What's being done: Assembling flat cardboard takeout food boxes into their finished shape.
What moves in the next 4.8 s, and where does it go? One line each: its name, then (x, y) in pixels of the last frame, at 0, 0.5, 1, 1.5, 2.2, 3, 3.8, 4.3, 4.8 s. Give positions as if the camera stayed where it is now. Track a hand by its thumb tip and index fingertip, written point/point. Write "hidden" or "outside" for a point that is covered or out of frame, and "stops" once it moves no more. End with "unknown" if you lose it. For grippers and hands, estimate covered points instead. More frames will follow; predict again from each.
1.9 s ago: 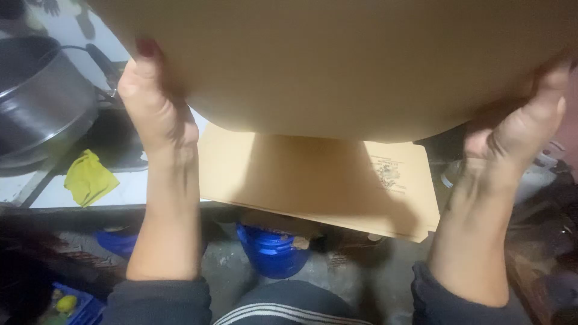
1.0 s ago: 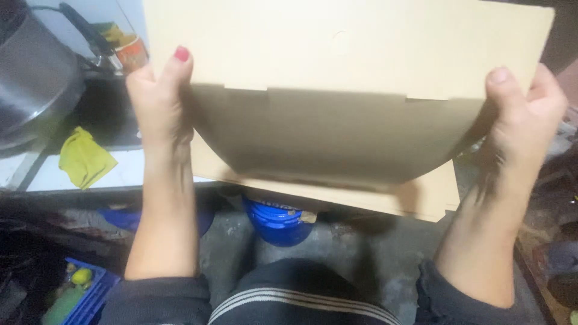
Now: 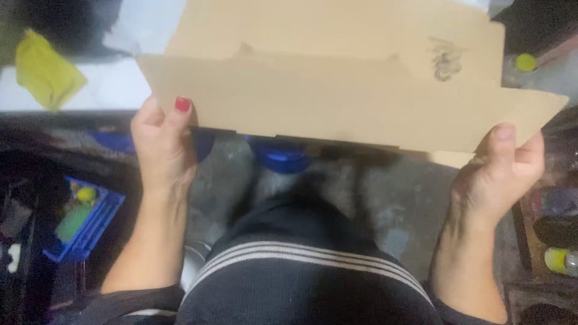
brown cardboard takeout box with dragon logo: (334, 95) (333, 104) (336, 111) (337, 115) (337, 111) (330, 124) (324, 155) (328, 143) (332, 140)
left hand: (180, 101)/(187, 84) (209, 123)/(210, 141) (229, 152)/(238, 141) (235, 159)/(235, 164) (211, 136)/(220, 134) (217, 190)/(211, 174) (190, 194)/(199, 181) (246, 179)/(248, 160) (257, 184)/(261, 166)
right hand: (508, 135)/(507, 117) (505, 150)/(497, 128) (470, 177)/(475, 162) (456, 176)/(458, 183) (477, 168)/(469, 160) (450, 158)/(431, 150) (441, 163)/(430, 152) (407, 178)/(403, 169) (415, 183)/(423, 150)

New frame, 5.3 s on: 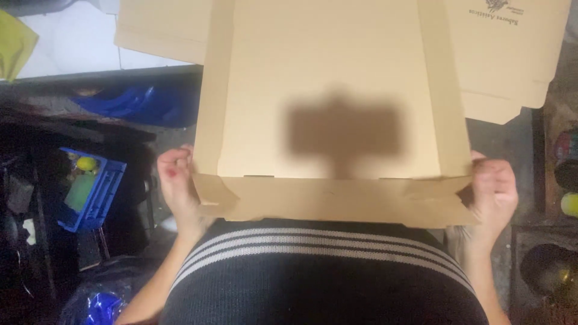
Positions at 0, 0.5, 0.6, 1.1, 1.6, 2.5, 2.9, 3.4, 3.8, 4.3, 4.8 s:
brown cardboard takeout box with dragon logo: (330, 99) (340, 108) (341, 112) (343, 88) (341, 85) (325, 94) (321, 91) (322, 81) (331, 62) (338, 66) (341, 71)
left hand: (181, 173)/(183, 160) (192, 202)/(172, 159) (213, 198)/(193, 167) (229, 157)/(228, 146) (241, 157)/(239, 151) (244, 151)/(240, 138) (255, 178)/(252, 154) (251, 163)/(246, 155) (265, 144)/(260, 116) (278, 143)/(277, 133) (280, 148)/(281, 135)
right hand: (482, 173)/(474, 176) (487, 196)/(505, 175) (518, 246)/(485, 177) (472, 167)/(497, 161) (454, 158)/(464, 161) (406, 153)/(418, 149) (387, 174)/(399, 149) (374, 158)/(382, 144) (395, 142)/(404, 127) (384, 139)/(392, 139) (385, 148)/(386, 144)

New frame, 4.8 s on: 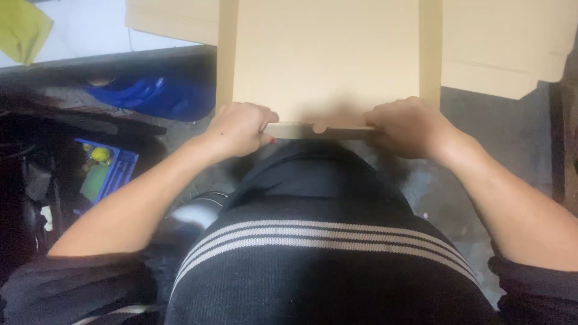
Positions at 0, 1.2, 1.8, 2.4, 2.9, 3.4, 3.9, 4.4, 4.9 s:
brown cardboard takeout box with dragon logo: (327, 59) (301, 0) outside outside outside outside outside (382, 6) (371, 27)
left hand: (272, 139)/(272, 126) (234, 117)/(215, 83) (225, 136)/(208, 98) outside outside outside outside outside outside
right hand: (376, 131)/(377, 128) (357, 152)/(359, 142) outside outside outside outside outside outside outside

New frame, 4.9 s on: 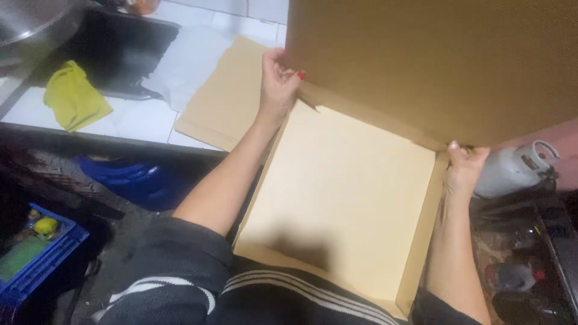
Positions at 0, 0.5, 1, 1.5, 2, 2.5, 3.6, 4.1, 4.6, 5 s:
brown cardboard takeout box with dragon logo: (366, 149) (349, 173) (345, 152) (345, 145) (346, 172) (331, 152) (342, 145) (362, 139) (361, 151) (362, 148)
left hand: (303, 74)/(285, 48) (290, 101)/(286, 83) (288, 80)/(280, 83) (292, 98)/(289, 98) (280, 109)/(281, 96) (269, 153)/(270, 139) (236, 122)/(245, 102) (231, 77)/(251, 54) (270, 81)/(275, 72) (244, 157)/(263, 106)
right hand: (451, 145)/(471, 134) (439, 150)/(435, 147) (428, 137)/(424, 144) (406, 154)/(410, 163) (494, 193)/(461, 151) (430, 161)/(436, 142) (426, 148)/(428, 126) (502, 118)/(459, 106) unknown

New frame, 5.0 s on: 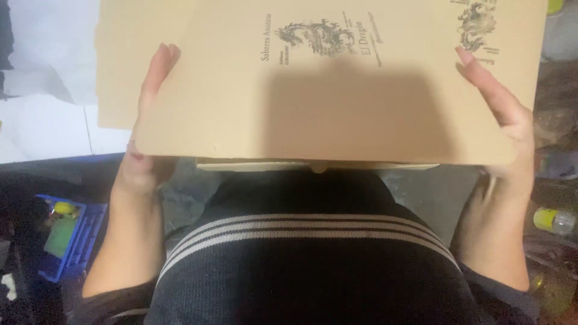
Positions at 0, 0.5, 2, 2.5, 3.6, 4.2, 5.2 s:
brown cardboard takeout box with dragon logo: (321, 77) (320, 84) (341, 81) (343, 78) (343, 87) (343, 79) (316, 64)
left hand: (128, 152)/(166, 52) (168, 150)/(191, 94) (235, 109)/(253, 119) (220, 108)/(255, 117) (260, 177)/(245, 109) (241, 145)/(239, 101) (235, 129)/(227, 102)
right hand: (457, 118)/(473, 69) (474, 176)/(448, 90) (443, 122)/(445, 114) (432, 165)/(444, 96) (405, 175)/(436, 115) (414, 142)/(444, 103) (400, 127)/(414, 105)

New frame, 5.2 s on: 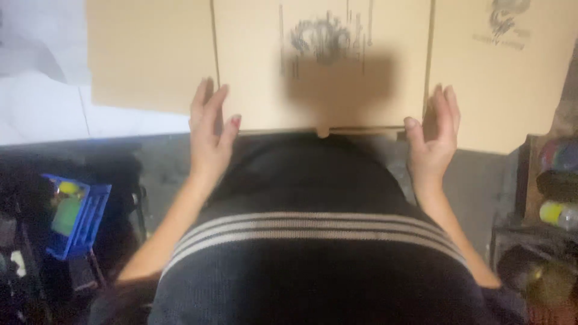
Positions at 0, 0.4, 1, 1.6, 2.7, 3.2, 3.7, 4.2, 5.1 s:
brown cardboard takeout box with dragon logo: (322, 54) (326, 22) (354, 36) (466, 58) outside hidden outside hidden hidden
flat cardboard box blank with dragon logo: (492, 68) (492, 68) (492, 68) (492, 68) (492, 68) (492, 68) (492, 68) (492, 68) outside
left hand: (239, 121)/(230, 93) (236, 134)/(217, 102) (250, 138)/(236, 105) (300, 136)/(296, 94) outside unknown
right hand: (411, 121)/(427, 98) (411, 131)/(426, 105) (423, 150)/(436, 131) (476, 208)/(483, 186) outside unknown

